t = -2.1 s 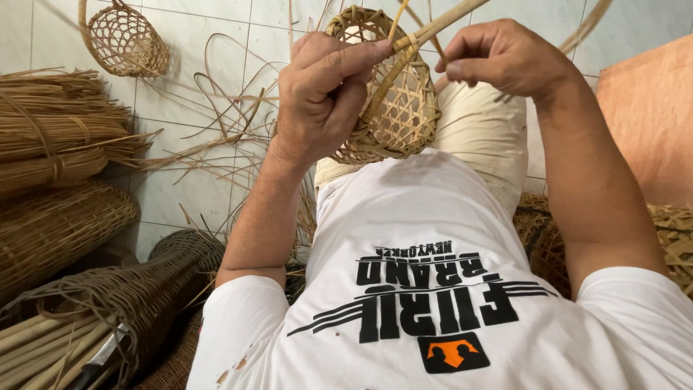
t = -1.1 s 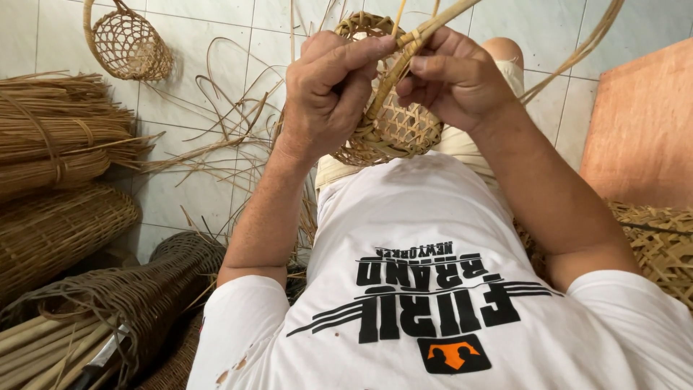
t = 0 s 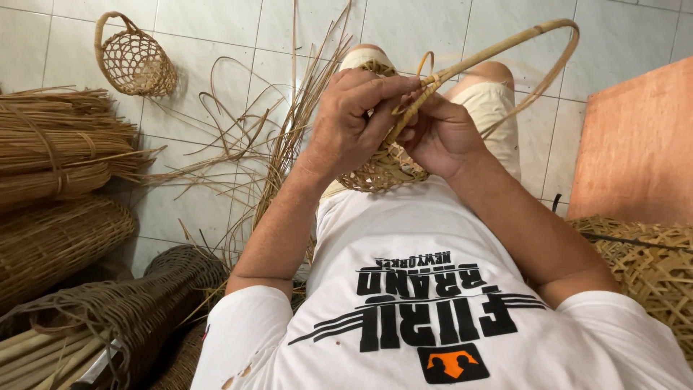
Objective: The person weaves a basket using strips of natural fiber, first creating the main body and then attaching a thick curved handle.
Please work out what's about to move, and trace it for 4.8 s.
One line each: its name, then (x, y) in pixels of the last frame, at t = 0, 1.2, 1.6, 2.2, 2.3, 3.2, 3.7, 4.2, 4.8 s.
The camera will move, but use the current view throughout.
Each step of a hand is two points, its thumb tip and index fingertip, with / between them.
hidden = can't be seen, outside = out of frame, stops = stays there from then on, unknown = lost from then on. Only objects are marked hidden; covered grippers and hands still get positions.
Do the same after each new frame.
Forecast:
woven basket with long curved handle: (381, 135) (327, 77) (318, 70) (262, 39) (258, 36) (267, 33) (232, 41) (184, 78) (187, 29)
long thin fiber strip: (428, 56) (425, 94) (518, 58) (434, 89) (549, 38) outside (459, 124) (409, 176) (423, 175)
left hand: (398, 96)/(415, 83) (377, 68)/(395, 48) (387, 52)/(397, 34) (336, 13)/outside (334, 13)/outside (361, 41)/(356, 31) (310, 36)/(310, 28) (257, 57)/(252, 63) (299, 22)/(285, 14)
right hand: (416, 95)/(411, 96) (428, 107)/(425, 104) (537, 104)/(528, 92) (548, 164)/(502, 148) (654, 117)/(586, 96) (603, 70)/(609, 92) unknown

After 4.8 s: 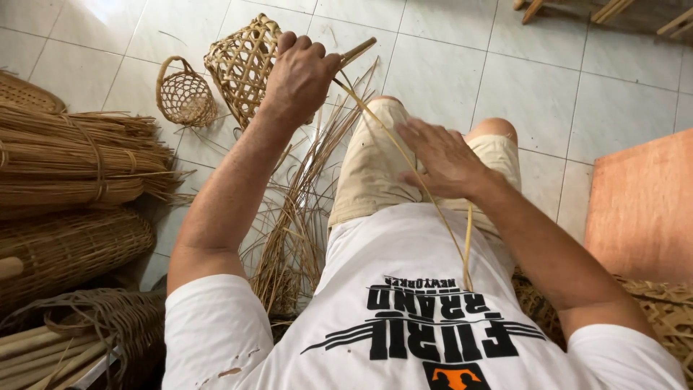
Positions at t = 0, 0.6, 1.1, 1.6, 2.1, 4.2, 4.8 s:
woven basket with long curved handle: (251, 74) (272, 70) (274, 72) (283, 81) (300, 76) (244, 126) (374, 162)
long thin fiber strip: (439, 211) (450, 223) (442, 223) (519, 168) (527, 144) (359, 36) (476, 146)
left hand: (341, 75)/(330, 68) (365, 79)/(356, 72) (366, 82)/(362, 70) (363, 81)/(360, 71) (386, 83)/(381, 74) (268, 70)/(273, 63) (413, 142)/(425, 130)
right hand: (399, 178)/(399, 122) (406, 120)/(426, 96) (387, 162)/(394, 175) (567, 136)/(553, 136) (396, 125)/(375, 130) (579, 177)/(573, 147) (431, 173)/(441, 150)

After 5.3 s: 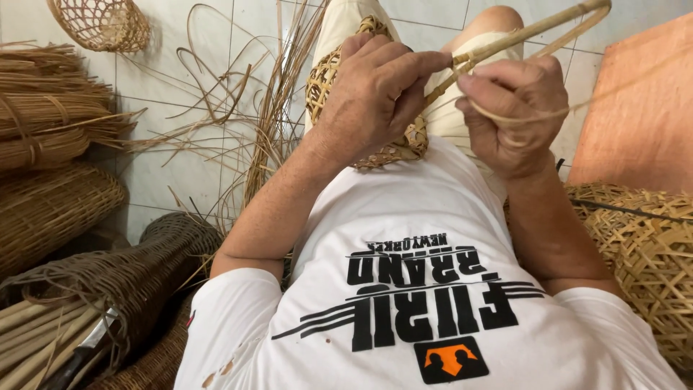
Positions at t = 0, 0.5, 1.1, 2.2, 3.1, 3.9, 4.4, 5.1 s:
woven basket with long curved handle: (366, 103) (373, 102) (373, 101) (374, 92) (379, 87) (381, 86) (383, 88) (393, 82)
long thin fiber strip: (541, 117) (515, 188) (554, 174) (568, 144) (565, 170) (611, 140) (568, 156) (492, 78)
left hand: (424, 76)/(445, 62) (438, 80)/(452, 63) (445, 98)/(460, 89) (460, 89)/(456, 85) (467, 76)/(472, 70) (480, 92)/(479, 80) (485, 87)/(454, 93) (472, 73)/(467, 73)
right hand: (464, 99)/(462, 77) (450, 122)/(451, 109) (475, 78)/(463, 92) (454, 76)/(477, 80) (469, 93)/(474, 95) (478, 77)/(485, 78) (463, 55)/(471, 54) (483, 76)/(458, 80)

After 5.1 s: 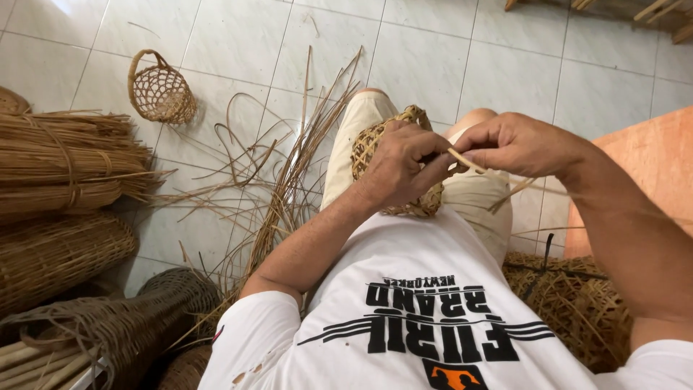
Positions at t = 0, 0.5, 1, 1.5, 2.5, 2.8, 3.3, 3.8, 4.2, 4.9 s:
woven basket with long curved handle: (396, 163) (408, 182) (407, 185) (408, 188) (401, 188) (397, 188) (408, 185) (409, 181) (400, 177) (395, 163)
long thin fiber strip: (472, 165) (526, 160) (521, 152) (529, 158) (489, 143) (488, 143) (448, 147) (449, 143) (449, 142) (444, 122)
left hand: (456, 159)/(452, 159) (459, 160)/(449, 167) (451, 155)/(450, 163) (456, 159)/(440, 175) (406, 199)/(419, 174) (405, 196)/(421, 171) (426, 185)/(432, 178) (431, 193)/(436, 167) (449, 177)/(430, 173) (443, 170)/(436, 175)
right hand: (465, 163)/(447, 165) (469, 179)/(460, 184) (464, 172)/(457, 178) (466, 182)/(460, 190) (460, 171)/(477, 183) (455, 169)/(478, 181) (452, 175)/(472, 185) (451, 173)/(467, 183) (449, 175)/(469, 183) (449, 165)/(469, 174)

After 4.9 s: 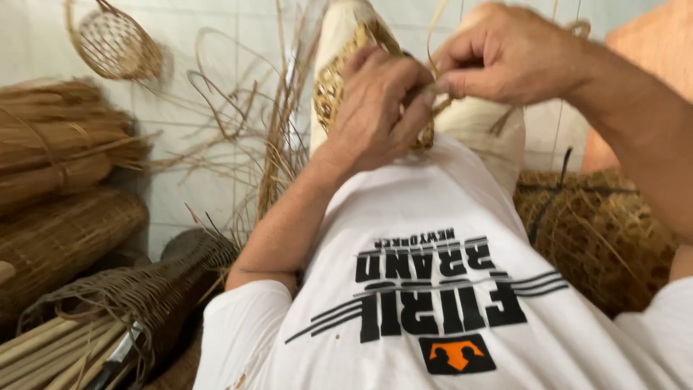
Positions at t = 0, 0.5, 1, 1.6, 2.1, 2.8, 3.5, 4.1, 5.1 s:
long thin fiber strip: (433, 27) (388, 17) (401, 40) (399, 28) (446, 76) (436, 82) (429, 73) (427, 68) (419, 72)
left hand: (432, 95)/(425, 103) (430, 98)/(430, 100) (443, 104)/(436, 104) (445, 98)/(442, 81) (440, 91)/(438, 80) (422, 91)/(433, 83) (423, 88)/(413, 87) (417, 80)/(417, 69) (404, 73)/(414, 63)
right hand: (443, 86)/(469, 95) (446, 89)/(452, 95) (441, 94)/(448, 87) (486, 99)/(465, 92) (459, 99)/(453, 76) (427, 89)/(432, 90) (424, 81)/(425, 85) (417, 81)/(426, 94) (423, 81)/(418, 91)

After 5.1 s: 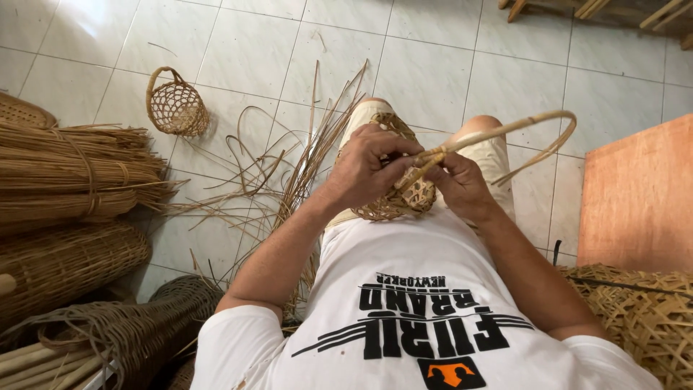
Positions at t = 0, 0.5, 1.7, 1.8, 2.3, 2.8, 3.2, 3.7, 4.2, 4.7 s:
long thin fiber strip: (424, 160) (436, 181) (473, 159) (473, 152) (437, 165) (443, 193) (473, 153) (451, 198) (457, 176) (467, 161)
left hand: (413, 158)/(422, 152) (395, 147)/(404, 139) (391, 130)/(402, 123) (394, 129)/(406, 123) (396, 130)/(406, 120) (414, 145)/(424, 136) (417, 147)/(425, 139) (420, 149)/(428, 142) (428, 160)/(435, 152) (418, 144)/(426, 137)
right hand: (427, 167)/(423, 174) (445, 196)/(441, 198) (539, 146)/(443, 148) (548, 138)/(444, 137) (456, 195)/(430, 162) (443, 203)/(443, 208) (485, 164)/(474, 164) (461, 212)/(446, 185) (472, 187)/(465, 181) (487, 177)/(486, 176)

